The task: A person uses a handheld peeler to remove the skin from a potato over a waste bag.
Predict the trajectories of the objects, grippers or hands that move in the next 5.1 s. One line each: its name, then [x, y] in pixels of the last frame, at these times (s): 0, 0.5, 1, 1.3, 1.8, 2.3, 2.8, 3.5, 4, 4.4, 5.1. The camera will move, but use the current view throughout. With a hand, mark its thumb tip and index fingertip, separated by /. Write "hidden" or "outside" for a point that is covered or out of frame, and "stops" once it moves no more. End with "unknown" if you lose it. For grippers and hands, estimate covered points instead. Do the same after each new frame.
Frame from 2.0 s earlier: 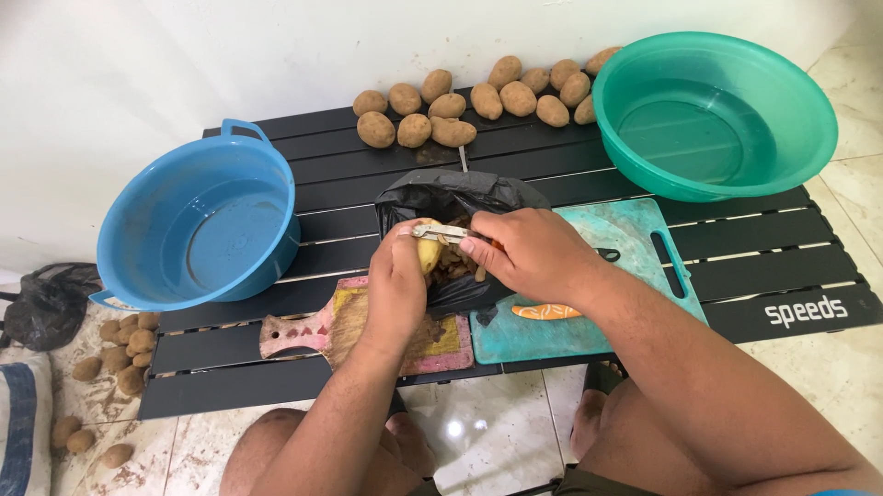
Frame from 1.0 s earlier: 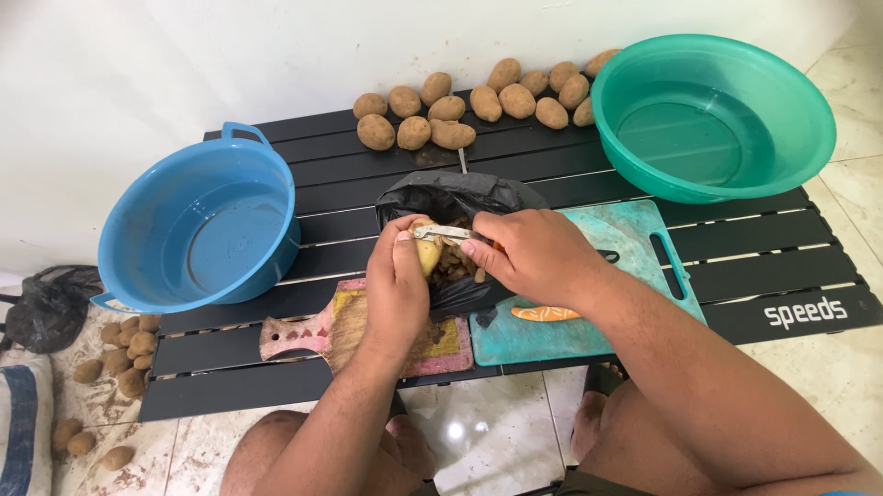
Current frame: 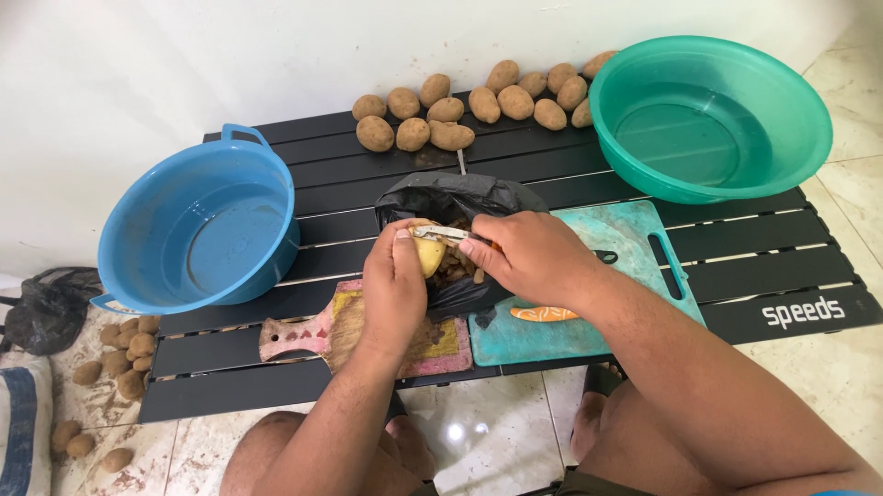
peeled yellow potato: [429, 252] [429, 250] [432, 253] [454, 258] [422, 249] [439, 257] [462, 259] [428, 249] [452, 253] [432, 247] [451, 249]
metal peeler with orange handle: [450, 234] [461, 215] [451, 235] [461, 222] [449, 234] [451, 232] [467, 217] [447, 233] [459, 219] [451, 228] [462, 213]
left hand: [395, 235]/[427, 223] [397, 235]/[428, 228] [401, 233]/[423, 228] [428, 239]/[441, 234] [389, 236]/[421, 229] [406, 236]/[440, 239] [433, 242]/[458, 242] [401, 232]/[435, 225] [423, 238]/[455, 236] [400, 229]/[431, 222] [424, 236]/[451, 223]
right hand: [466, 240]/[484, 259] [480, 226]/[498, 247] [465, 241]/[489, 255] [473, 231]/[500, 251] [465, 239]/[484, 255] [465, 240]/[489, 253] [480, 225]/[500, 251] [463, 242]/[482, 252] [471, 229]/[494, 250] [465, 236]/[489, 255] [476, 225]/[498, 246]

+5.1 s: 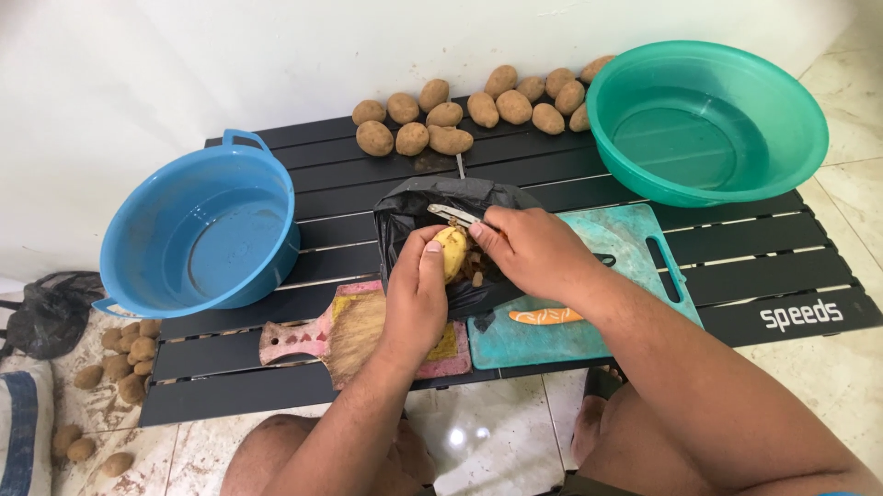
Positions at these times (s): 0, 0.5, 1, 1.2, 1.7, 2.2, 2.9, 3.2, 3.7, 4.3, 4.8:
peeled yellow potato: [450, 252] [435, 253] [430, 251] [439, 253] [432, 249] [430, 240] [423, 246] stops
metal peeler with orange handle: [461, 216] [450, 229] [446, 236] [449, 221] [447, 233] [463, 209] [444, 239] [448, 235] [454, 214] [444, 232] [449, 239]
left hand: [423, 240]/[450, 226] [415, 239]/[436, 231] [402, 233]/[438, 234] [413, 235]/[451, 241] [407, 239]/[434, 226] [443, 246]/[430, 216] [445, 255]/[422, 211] [450, 259]/[427, 220] [458, 253]/[433, 218] [461, 252]/[434, 225] [443, 253]/[430, 215]
right hand: [475, 228]/[497, 250] [463, 238]/[486, 258] [463, 239]/[480, 260] [465, 230]/[482, 255] [461, 241]/[485, 258] [479, 223]/[499, 245] [459, 247]/[479, 269] [462, 242]/[481, 273] [475, 225]/[486, 259] [458, 241]/[474, 269] [465, 244]/[482, 271]

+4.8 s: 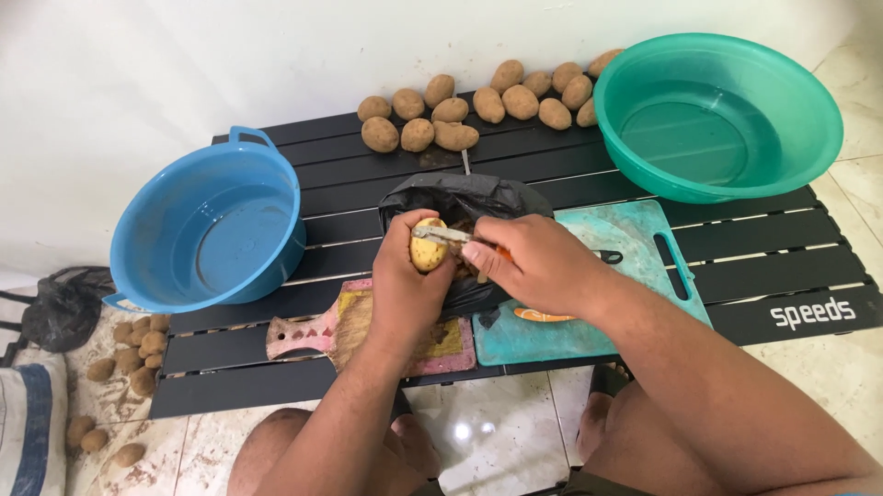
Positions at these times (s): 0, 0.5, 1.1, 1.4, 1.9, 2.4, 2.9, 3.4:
peeled yellow potato: [429, 245] [448, 255] [428, 249] [432, 245] [429, 243] [444, 251] [431, 229] [454, 245]
metal peeler with orange handle: [453, 236] [460, 220] [453, 231] [454, 225] [471, 199] [466, 205] [472, 216] [465, 212]
left hand: [446, 250]/[434, 212] [460, 262]/[450, 230] [455, 247]/[433, 217] [461, 246]/[434, 223] [459, 244]/[428, 221] [425, 230]/[461, 240] [445, 235]/[427, 209] [464, 246]/[459, 214]
right hand: [469, 241]/[485, 268] [475, 230]/[498, 256] [466, 240]/[487, 265] [469, 232]/[488, 263] [487, 207]/[500, 239] [479, 221]/[495, 240] [485, 231]/[488, 229] [482, 236]/[478, 227]

